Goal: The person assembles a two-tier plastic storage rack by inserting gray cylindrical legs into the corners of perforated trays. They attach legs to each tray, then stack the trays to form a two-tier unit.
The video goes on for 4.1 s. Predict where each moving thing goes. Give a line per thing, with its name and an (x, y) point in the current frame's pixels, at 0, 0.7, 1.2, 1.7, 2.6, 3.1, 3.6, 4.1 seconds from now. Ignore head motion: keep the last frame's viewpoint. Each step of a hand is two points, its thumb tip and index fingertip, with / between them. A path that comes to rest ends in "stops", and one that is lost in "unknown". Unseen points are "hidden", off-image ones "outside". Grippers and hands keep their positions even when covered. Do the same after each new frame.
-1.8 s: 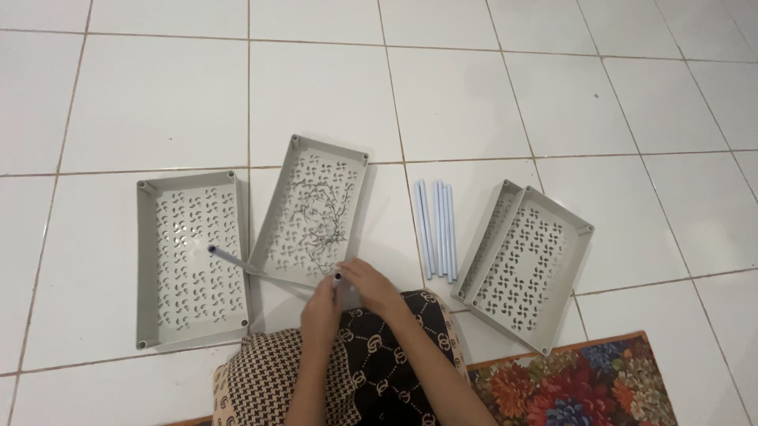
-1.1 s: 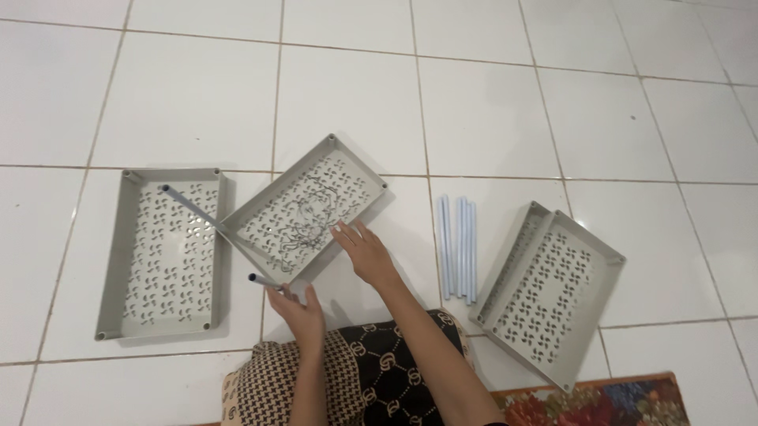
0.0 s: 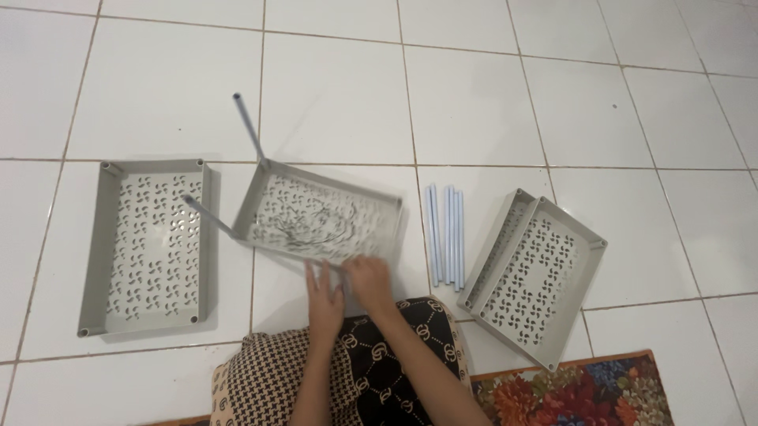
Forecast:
gray perforated tray with black scribbles: (317, 217) (314, 225) (317, 234) (317, 234) (312, 243) stops
blue-gray cylindrical leg: (431, 235) (431, 235) (437, 227) (414, 224) (318, 287) (317, 309) (308, 310) (310, 291)
left hand: (339, 285)/(323, 259) (326, 280)/(318, 257) (423, 273)/(425, 257) (371, 270)/(378, 258) (318, 317)/(311, 295) (323, 314)/(317, 303) (320, 313)/(316, 305) (313, 308)/(307, 298)
right hand: (349, 275)/(346, 267) (378, 286)/(374, 275) (429, 267)/(432, 253) (430, 259)/(432, 242) (315, 320)/(312, 307) (313, 320)/(311, 314) (315, 316)/(312, 309) (312, 318)/(307, 306)

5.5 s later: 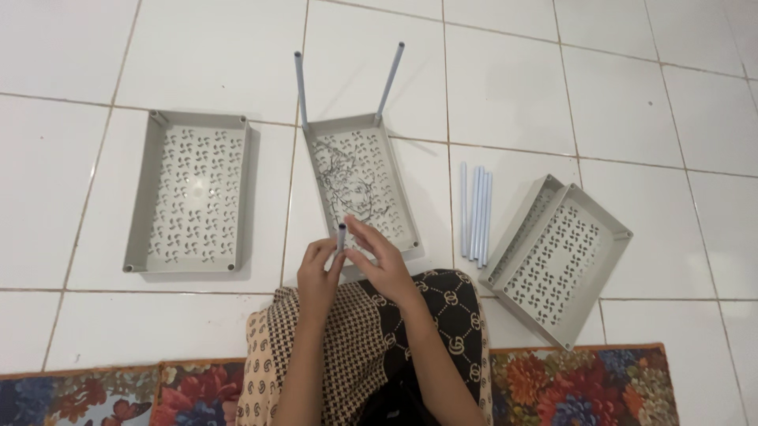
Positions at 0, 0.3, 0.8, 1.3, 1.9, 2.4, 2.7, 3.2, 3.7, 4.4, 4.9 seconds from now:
gray perforated tray with black scribbles: (359, 189) (361, 190) (361, 190) (362, 187) (363, 188) (350, 195) (350, 195) (343, 194) (331, 188) (337, 190) (337, 192)
blue-gray cylindrical leg: (341, 241) (344, 250) hidden hidden (344, 252) (279, 247) stops
blue-gray cylindrical leg: (464, 209) (464, 209) (464, 209) (464, 209) (464, 209) (464, 209) (459, 195) (429, 200) (414, 224) (385, 242) (384, 251)
left hand: (344, 251)/(340, 238) (347, 259)/(340, 242) (351, 265)/(344, 251) (343, 260)/(338, 254) (345, 262)/(339, 244) (438, 260)/(418, 236) (453, 240)/(454, 220) (409, 249)/(406, 227) (344, 262)/(347, 256) (378, 259)/(373, 251) (380, 257)/(375, 251)
right hand: (350, 251)/(350, 217) (338, 253)/(341, 241) (348, 262)/(336, 251) (342, 258)/(337, 248) (344, 260)/(342, 242) (455, 234)/(460, 224) (455, 232)/(457, 220) (429, 225)/(439, 209) (391, 240)/(391, 237) (375, 252)/(375, 243) (400, 241)/(388, 223)

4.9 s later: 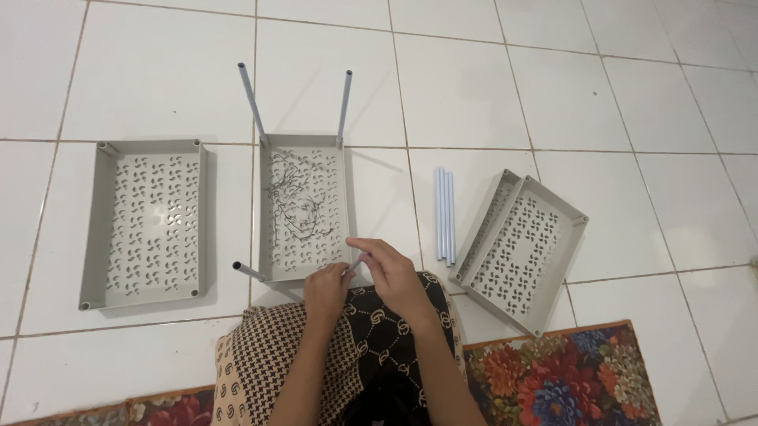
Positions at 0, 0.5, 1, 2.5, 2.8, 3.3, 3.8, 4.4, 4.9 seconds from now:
gray perforated tray with black scribbles: (304, 209) (302, 204) (305, 203) (272, 315) stops
plain gray perforated tray: (148, 224) (148, 224) (148, 224) (86, 248) outside (276, 159) (290, 176) (292, 142) (286, 155)
left hand: (353, 271)/(348, 266) (355, 265)/(347, 255) (356, 263)/(353, 251) (70, 343)/(59, 336) outside (203, 276)/(207, 261) (215, 261)/(221, 250) (221, 254)/(222, 240) (218, 254)/(222, 241)
right hand: (365, 256)/(351, 239) (357, 259)/(356, 248) (355, 256)/(360, 244) (177, 291)/(170, 284) (155, 331)/(127, 336) (366, 264)/(349, 241) (374, 248)/(355, 228) (376, 245)/(361, 225) (368, 245)/(352, 225)

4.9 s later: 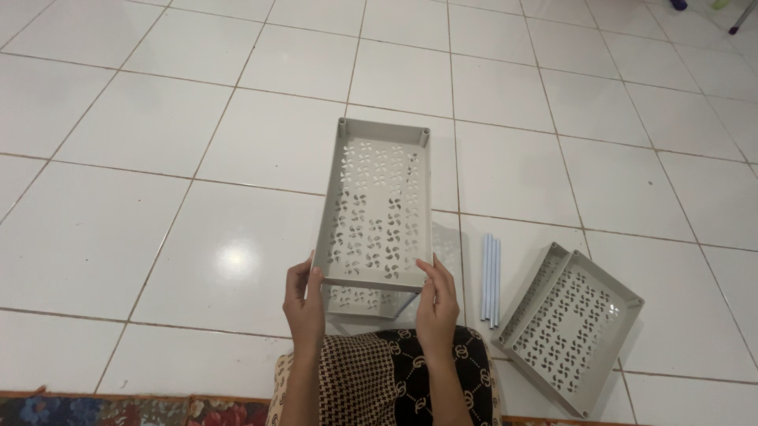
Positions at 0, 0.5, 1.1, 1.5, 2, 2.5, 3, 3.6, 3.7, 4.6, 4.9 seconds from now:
plain gray perforated tray: (375, 206) (373, 207) (368, 206) (368, 211) (370, 209) (358, 213) (368, 217) stops
left hand: (316, 271)/(317, 264) (312, 271)/(313, 261) (311, 275)/(328, 279) (312, 280)/(326, 271) (348, 311)/(326, 311) (393, 300)/(412, 286) (412, 305)/(419, 284) (406, 298)/(420, 282) (406, 299)/(419, 283) (303, 294)/(328, 301) (314, 294)/(326, 283)
right hand: (429, 278)/(418, 262) (426, 279)/(416, 264) (429, 281)/(425, 266) (430, 283)/(424, 269) (437, 283)/(419, 274) (420, 284)/(408, 278) (400, 315)/(410, 301) (405, 308)/(408, 301) (405, 308)/(407, 299) (341, 302)/(331, 290) (343, 306)/(332, 297)

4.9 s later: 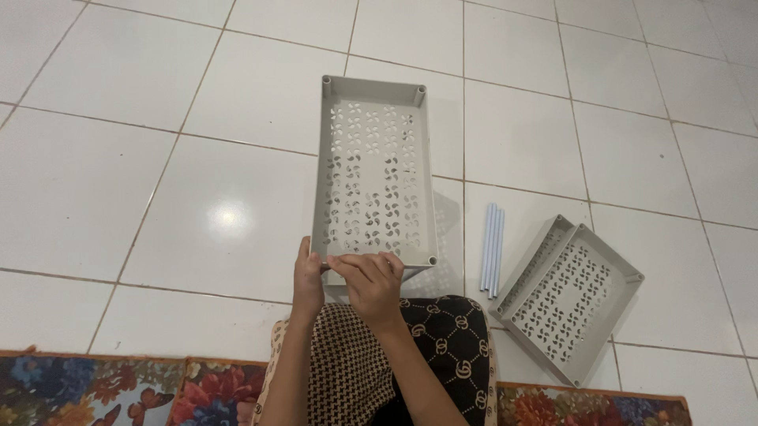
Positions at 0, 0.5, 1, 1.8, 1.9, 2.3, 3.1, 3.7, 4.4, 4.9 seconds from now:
gray perforated tray with black scribbles: (333, 279) (333, 279) hidden hidden hidden (445, 250) hidden hidden (434, 263) (428, 261)
plain gray perforated tray: (373, 174) (377, 171) (381, 182) (412, 190) (410, 191) (384, 196) (313, 212) (316, 207) (396, 178) (351, 178)
left hand: (313, 252)/(326, 241) (320, 246)/(315, 236) (395, 267)/(325, 259) (434, 266)/(432, 236) (431, 268)/(429, 239) (340, 246)/(306, 227) (382, 296)/(380, 283) (388, 294)/(346, 274) (356, 248)/(347, 234) (389, 281)/(378, 259)
right hand: (344, 266)/(333, 257) (412, 265)/(423, 242) (414, 288)/(419, 267) (470, 240)/(480, 212) (469, 241)/(480, 212) (458, 264)/(491, 234) (397, 294)/(378, 281) (401, 289)/(383, 274) (459, 264)/(463, 248) (396, 291)/(391, 275)

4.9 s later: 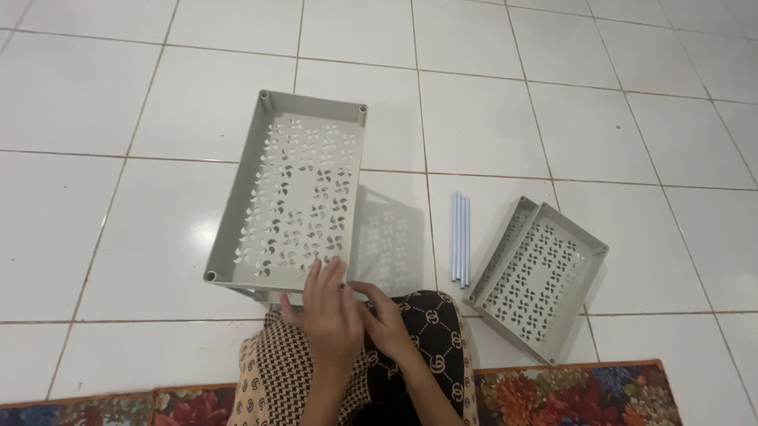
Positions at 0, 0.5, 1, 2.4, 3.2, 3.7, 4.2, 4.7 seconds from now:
gray perforated tray with black scribbles: (328, 298) (287, 310) (287, 310) (287, 310) hidden hidden hidden hidden
plain gray perforated tray: (294, 195) (304, 201) (302, 205) (314, 198) (327, 208) (322, 217) (312, 203) (323, 210)
left hand: (344, 296)/(327, 277) (349, 304)/(347, 292) (342, 313)/(340, 286) (260, 342)/(268, 337) (297, 278)/(296, 269) (301, 291)/(296, 282) (379, 308)/(359, 277) (359, 322)/(344, 298)
right hand: (356, 303)/(352, 286) (355, 283)/(346, 277) (357, 290)/(345, 275) (405, 256)/(413, 238) (318, 322)/(321, 310) (328, 329)/(327, 322) (395, 283)/(395, 263) (383, 312)/(366, 292)

